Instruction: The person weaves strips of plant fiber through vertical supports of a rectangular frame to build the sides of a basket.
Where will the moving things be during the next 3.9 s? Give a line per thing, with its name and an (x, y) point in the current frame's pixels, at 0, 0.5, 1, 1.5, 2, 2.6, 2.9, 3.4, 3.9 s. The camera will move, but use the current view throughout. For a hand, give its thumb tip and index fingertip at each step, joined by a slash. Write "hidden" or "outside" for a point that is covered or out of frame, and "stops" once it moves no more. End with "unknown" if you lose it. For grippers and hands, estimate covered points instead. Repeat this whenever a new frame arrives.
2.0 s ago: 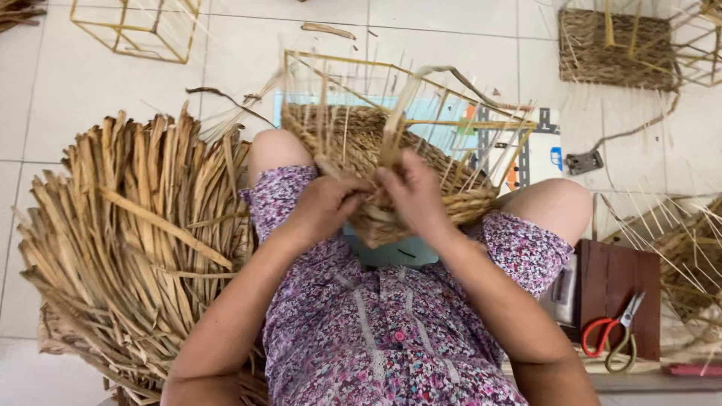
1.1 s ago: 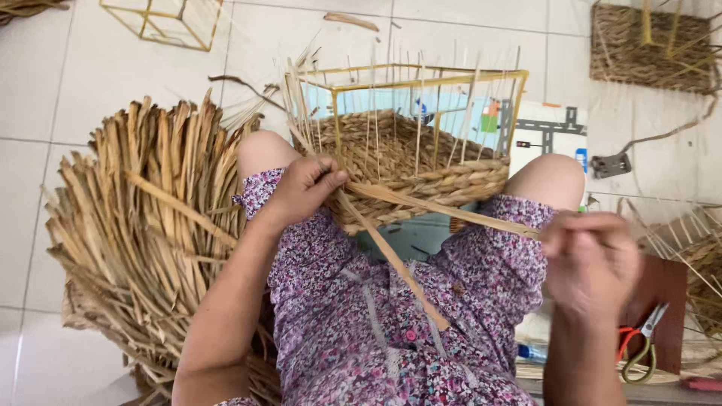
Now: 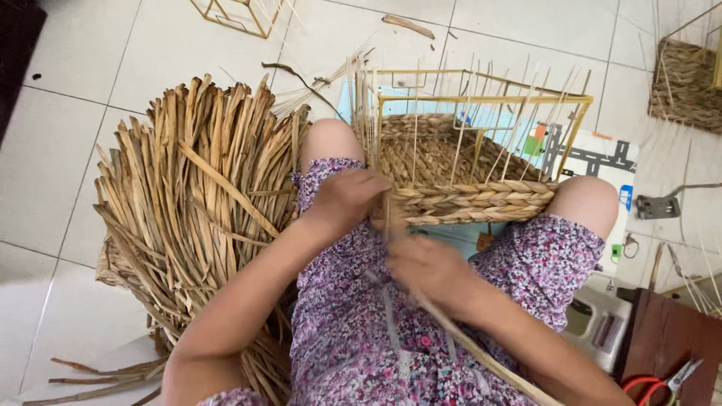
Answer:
partly woven basket with yellow wire frame: (465, 152) (456, 147) (445, 146) (447, 143) (447, 143) (447, 143) (447, 143) (453, 148) (459, 153)
golden dried fiber strip: (230, 188) (230, 188) (230, 188) (234, 185) (311, 163) (547, 209) (524, 242) (519, 219) (529, 222)
long dried fiber strip with dark tip: (468, 344) (489, 309) (463, 292) (448, 296) (448, 296) (448, 296) (448, 296) (451, 300) (459, 307)
short dried fiber strip: (390, 220) (381, 164) (393, 192) (428, 172) stops
left hand: (380, 189)/(387, 181) (379, 177)/(381, 169) (383, 173)/(379, 171) (232, 169)/(218, 168) (370, 204)/(376, 192) (384, 189)/(382, 180) (410, 216)/(406, 211) (371, 176)/(364, 169) (368, 193)/(365, 178)
right hand: (404, 265)/(394, 255) (389, 192)/(385, 180) (426, 204)/(429, 194) (503, 301)/(483, 285) (396, 227)/(390, 192) (591, 215)/(600, 184) (420, 220)/(415, 205) (401, 194)/(405, 187) (382, 186)/(383, 178)

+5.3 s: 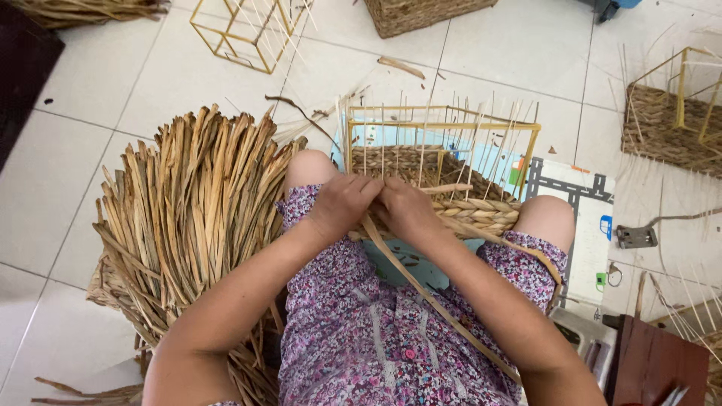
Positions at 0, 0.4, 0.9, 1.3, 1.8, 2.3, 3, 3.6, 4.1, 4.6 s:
partly woven basket with yellow wire frame: (434, 169) (433, 171) (433, 170) (431, 168) (433, 168) (432, 169) (429, 167) (429, 165) (426, 173) (461, 184)
golden dried fiber strip: (502, 240) (500, 242) (504, 261) (502, 289) (517, 269) (506, 237) (480, 221) (492, 211) (472, 227) (536, 274)
long dried fiber strip with dark tip: (434, 302) (461, 224) (494, 215) (495, 235) (531, 276) (555, 275) (551, 257) (503, 246) (461, 203) hidden
short dried fiber strip: (442, 188) (427, 192) hidden hidden hidden hidden hidden hidden (405, 232) (441, 242)
left hand: (370, 194)/(375, 186) (375, 198)/(374, 198) (381, 195)/(381, 192) (380, 197)/(381, 192) (383, 193)/(384, 186) (392, 196)/(394, 196) (389, 191)/(388, 185) (393, 191)/(392, 188) (387, 187)/(381, 190) (414, 195)/(411, 198)
right hand: (373, 206)/(377, 199) (399, 229)/(399, 225) (391, 191)/(386, 181) (412, 195)/(394, 206) (415, 211)/(418, 205) (416, 195)/(415, 189) (406, 202)/(408, 190) (431, 203)/(413, 201) (479, 208)/(517, 174) (461, 221)/(468, 209)

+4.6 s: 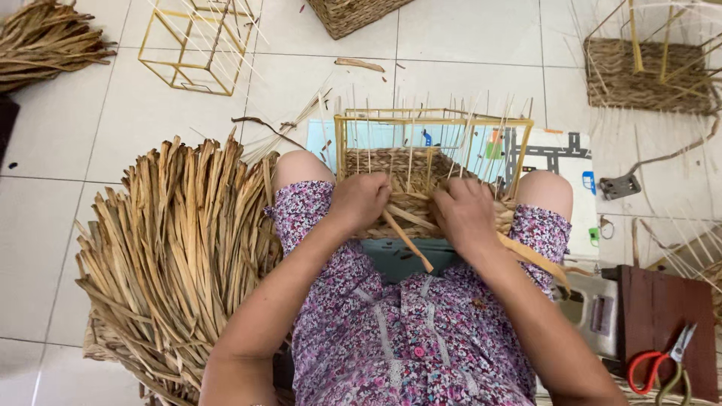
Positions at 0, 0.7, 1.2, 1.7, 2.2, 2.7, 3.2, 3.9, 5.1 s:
golden dried fiber strip: (519, 248) (517, 236) (510, 249) (511, 262) (526, 269) (517, 239) (495, 209) (482, 202) (465, 213)
long dried fiber strip with dark tip: hidden hidden (476, 219) (510, 228) (523, 240) (545, 257) (517, 248) (526, 243) (426, 167)
left hand: (387, 189)/(384, 192) (397, 198)/(398, 191) (396, 200)/(394, 194) (398, 188)/(396, 194) (406, 193)/(406, 183) (411, 189)/(408, 193) (410, 189)/(406, 192) (407, 192)/(406, 197) (418, 200)/(418, 186)
right hand: (437, 208)/(442, 194) (427, 208)/(427, 198) (413, 189)/(403, 177) (430, 197)/(423, 182) (430, 208)/(432, 200) (436, 189)/(437, 187) (428, 187)/(427, 179) (440, 193)/(437, 193) (507, 211)/(514, 203)

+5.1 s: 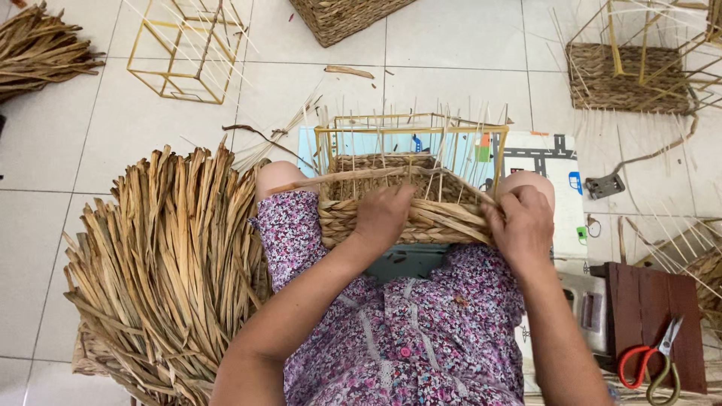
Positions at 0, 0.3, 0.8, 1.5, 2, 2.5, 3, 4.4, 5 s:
partly woven basket with yellow wire frame: (408, 178) (408, 176) (409, 181) (405, 176) (400, 177) (403, 178) (395, 181) (393, 184) (379, 184)
golden dried fiber strip: (457, 214) (484, 213) (531, 212) (515, 213) (508, 223) (510, 226) (492, 227) (511, 220) (509, 216)
long dried fiber strip with dark tip: (417, 170) (473, 191) (496, 243) (504, 199) (509, 167) (505, 208) (497, 210) (517, 205) (526, 210)
left hand: (411, 203)/(410, 190) (407, 205)/(413, 192) (413, 206)/(414, 206) (416, 198)/(420, 197) (409, 194)/(409, 195) (416, 202)/(414, 205) (405, 201)/(405, 207) (407, 202)/(404, 204) (404, 210)/(403, 212)
right hand: (498, 211)/(505, 204) (556, 220)/(551, 231) (613, 206)/(595, 218) (431, 201)/(430, 195) (431, 196)/(424, 208) (424, 210)/(424, 197) (445, 276)/(452, 270) (431, 206)/(432, 193) (437, 220)/(440, 212)

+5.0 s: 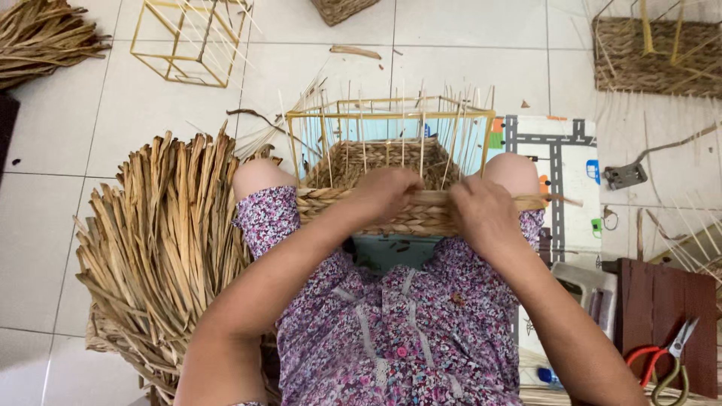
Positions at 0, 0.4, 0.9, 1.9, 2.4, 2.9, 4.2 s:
partly woven basket with yellow wire frame: (390, 167) (391, 165) (391, 164) (382, 166) (383, 165) (345, 171) (344, 169)
golden dried fiber strip: (528, 203) (467, 231) (482, 239) (498, 145) (461, 206) (427, 208) (464, 172)
long dried fiber strip with dark tip: (547, 197) (574, 192) (633, 178) (517, 194) (485, 198) (429, 193) hidden
left hand: (416, 195)/(414, 197) (420, 195)/(415, 195) (419, 184)/(421, 184) (436, 187)/(433, 187) (430, 190)/(433, 191) (397, 186)/(391, 183) (413, 186)/(409, 185)
right hand: (450, 206)/(454, 198) (434, 184)/(427, 161) (632, 161)/(577, 147) (451, 190)/(454, 189) (480, 189)/(486, 172) (450, 195)/(444, 186) (453, 190)/(435, 201)

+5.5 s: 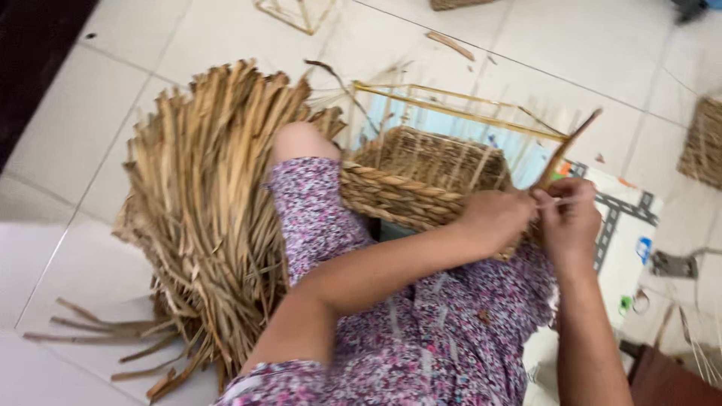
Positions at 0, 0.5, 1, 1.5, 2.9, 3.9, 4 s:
long dried fiber strip with dark tip: (558, 156) (572, 213) (558, 210) (558, 210) (531, 206) (552, 227) (562, 225)
thin tan fiber strip: hidden hidden (220, 156) (411, 65) (636, 275) (614, 289) (610, 278)
left hand: (520, 209)/(522, 204) (281, 111)/(283, 97) (239, 159)/(227, 154) (436, 206)/(439, 200) (497, 202)/(499, 200) (522, 207)/(527, 209) (517, 206)/(525, 208)
right hand: (541, 192)/(552, 187) (641, 218)/(636, 217) (656, 245)/(673, 240) (444, 243)/(443, 221) (535, 212)/(537, 209) (538, 244)/(546, 237) (532, 249)/(539, 243)

